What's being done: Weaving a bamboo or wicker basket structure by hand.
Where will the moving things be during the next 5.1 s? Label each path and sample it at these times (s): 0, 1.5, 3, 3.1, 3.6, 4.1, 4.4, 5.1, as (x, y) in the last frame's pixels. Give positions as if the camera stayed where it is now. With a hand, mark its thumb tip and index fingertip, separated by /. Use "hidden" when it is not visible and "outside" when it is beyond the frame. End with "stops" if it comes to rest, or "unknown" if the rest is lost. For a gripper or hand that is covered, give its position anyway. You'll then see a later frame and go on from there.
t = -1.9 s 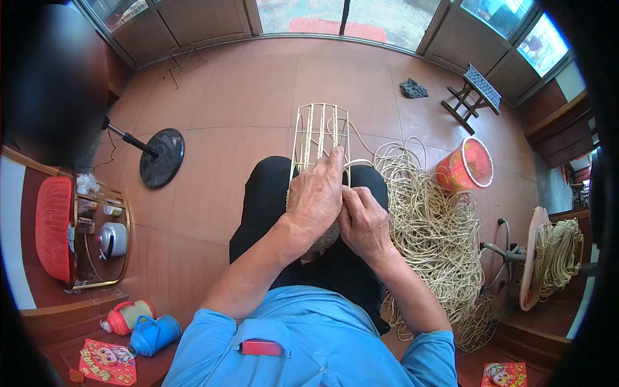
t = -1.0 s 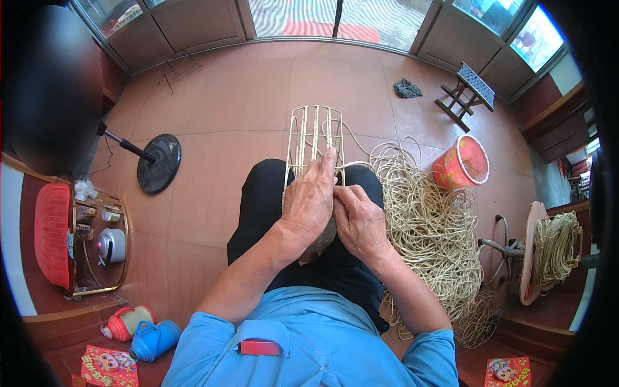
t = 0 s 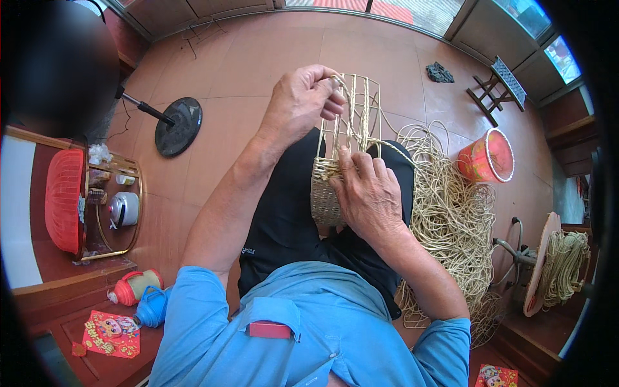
partly woven wicker basket frame: (342, 153) (347, 150) (343, 138) (343, 136) (344, 138) (345, 138) (343, 140) (344, 150)
long wicker weaving strand: (346, 102) (350, 131) (189, 157) (180, 157) (306, 139) (192, 167) (207, 176) (241, 176)
left hand: (336, 78)/(343, 84) (322, 146)/(318, 129) (115, 137)/(115, 145) (100, 143)/(102, 148) (300, 143)/(300, 131) (152, 163)/(149, 162) (242, 165)/(242, 181) (318, 142)/(319, 141)
right hand: (338, 182)/(344, 148) (340, 179)/(345, 155) (309, 158)/(320, 167) (309, 158)/(317, 165) (310, 157)/(320, 162) (309, 157)/(318, 163) (310, 153)/(319, 160) (330, 153)/(336, 145)

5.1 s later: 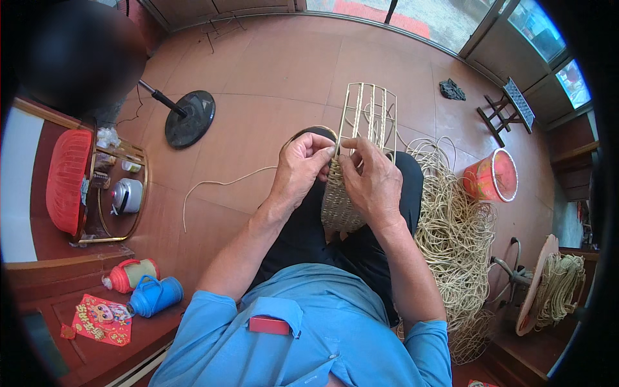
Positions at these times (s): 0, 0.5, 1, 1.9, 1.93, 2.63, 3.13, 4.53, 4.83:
long wicker weaving strand: (253, 173) (252, 173) (249, 172) (255, 170) (255, 170) (255, 169) (255, 170) (375, 135) (370, 134)
left hand: (333, 146)/(333, 146) (333, 150)/(335, 149) (334, 148)/(337, 149) (331, 169)/(331, 164) (331, 169)/(331, 164) (332, 168)/(332, 161) (332, 167)/(331, 161) (359, 159)/(357, 157) (358, 167)/(356, 161)
right hand: (344, 158)/(350, 151) (347, 157)/(348, 147) (349, 158)/(350, 152) (353, 169)/(353, 159) (353, 169)/(352, 159) (340, 168)/(342, 159) (354, 167)/(347, 155) (444, 164)/(450, 153) (392, 186)/(392, 172)

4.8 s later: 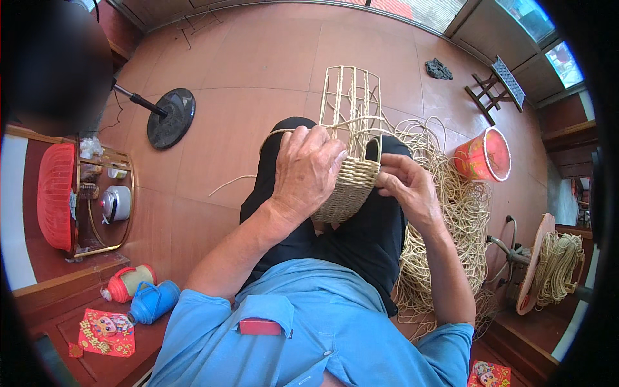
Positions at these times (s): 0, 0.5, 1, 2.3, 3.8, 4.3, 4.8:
long wicker weaving strand: (353, 120) (357, 110) (357, 111) (371, 71) (348, 88) (342, 116) (327, 159)
left hand: (343, 156)/(341, 150) (350, 161)/(341, 155) (346, 164)/(335, 160) (355, 181)/(356, 156) (370, 180)/(363, 152) (362, 170)/(361, 149) (363, 175)/(366, 154)
right hand: (381, 174)/(379, 158) (359, 150)/(349, 142) (350, 152)/(345, 143) (360, 156)/(374, 140) (369, 153)/(366, 153) (373, 156)/(372, 162) (390, 156)/(394, 152)

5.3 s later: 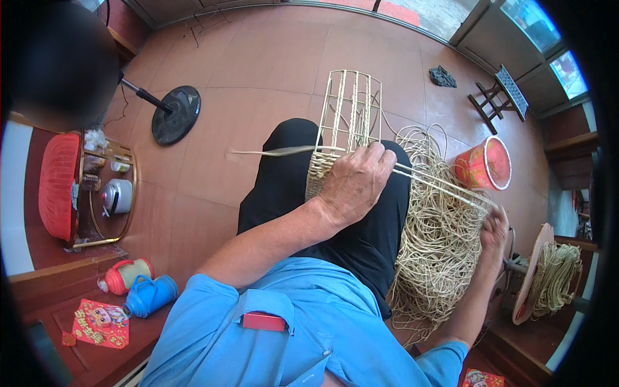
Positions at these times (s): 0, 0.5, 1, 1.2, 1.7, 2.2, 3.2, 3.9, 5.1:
partly woven wicker basket frame: (346, 145) (333, 148) (338, 150) stops
long wicker weaving strand: (440, 184) (475, 213) (386, 148) (389, 146) (389, 158) (390, 161) (439, 189) (396, 158) (389, 133)
left hand: (384, 170)/(381, 161) (377, 161)/(371, 158) (357, 150)/(351, 146) (354, 149)/(348, 145) (352, 146)/(349, 143) (356, 146)/(363, 143) (380, 171)/(381, 164) (364, 147)/(350, 147) (354, 147)/(364, 107)
right hand: (497, 205)/(495, 205) (544, 282)/(542, 286) (388, 180)/(393, 161) (360, 164)/(370, 145) (357, 157)/(366, 134) (368, 156)/(368, 145) (482, 186)/(486, 189) (496, 225)/(504, 218) (364, 169)/(365, 158)

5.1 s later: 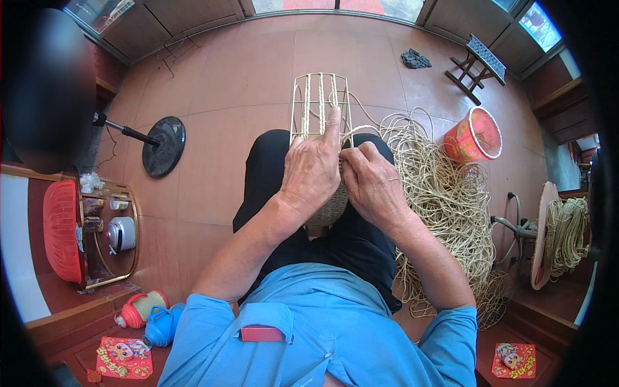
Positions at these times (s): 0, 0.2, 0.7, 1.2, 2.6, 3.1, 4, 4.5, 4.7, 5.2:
partly woven wicker basket frame: (320, 150) (321, 149) (320, 149) (319, 150) hidden (317, 149) (317, 137) (323, 143) (318, 149) (318, 149)
long wicker weaving strand: (366, 127) (364, 127) (362, 133) (317, 128) (346, 136) (303, 142) (153, 173) (253, 170) (208, 184) (210, 187)
left hand: (334, 147)/(336, 107) (336, 145)/(328, 108) (325, 152)/(319, 111) (275, 119)/(275, 115) (299, 142)/(300, 130) (274, 150)/(264, 158) (79, 171)/(80, 173) (196, 169)/(202, 175) (281, 153)/(288, 158) (292, 146)/(293, 146)
right hand: (347, 167)/(346, 156) (348, 167)/(346, 155) (350, 165)/(346, 154) (324, 175)/(317, 149) unknown

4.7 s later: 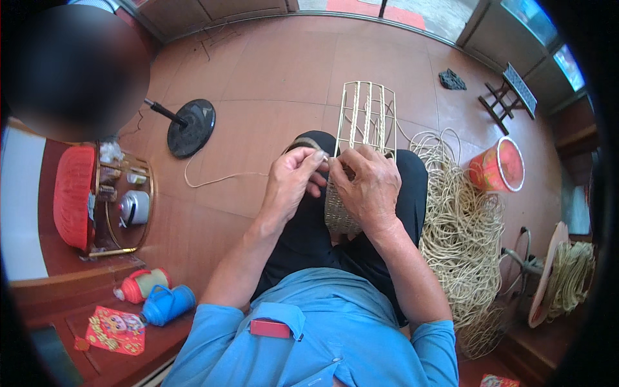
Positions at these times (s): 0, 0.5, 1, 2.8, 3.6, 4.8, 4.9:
long wicker weaving strand: (242, 174) (244, 177) (244, 178) (407, 131) (239, 129) (248, 171) (248, 172)
left hand: (322, 155)/(326, 161) (333, 150)/(334, 150) (334, 150)/(335, 147) (262, 104)/(265, 123) (204, 99)/(202, 108) (334, 146)/(335, 149) (336, 148)/(337, 150)
right hand: (335, 162)/(345, 168) (343, 161)/(351, 152) (344, 163)/(352, 147) (560, 209)/(561, 203) (335, 156)/(347, 142) (341, 155)/(349, 143) (346, 158)/(350, 139)

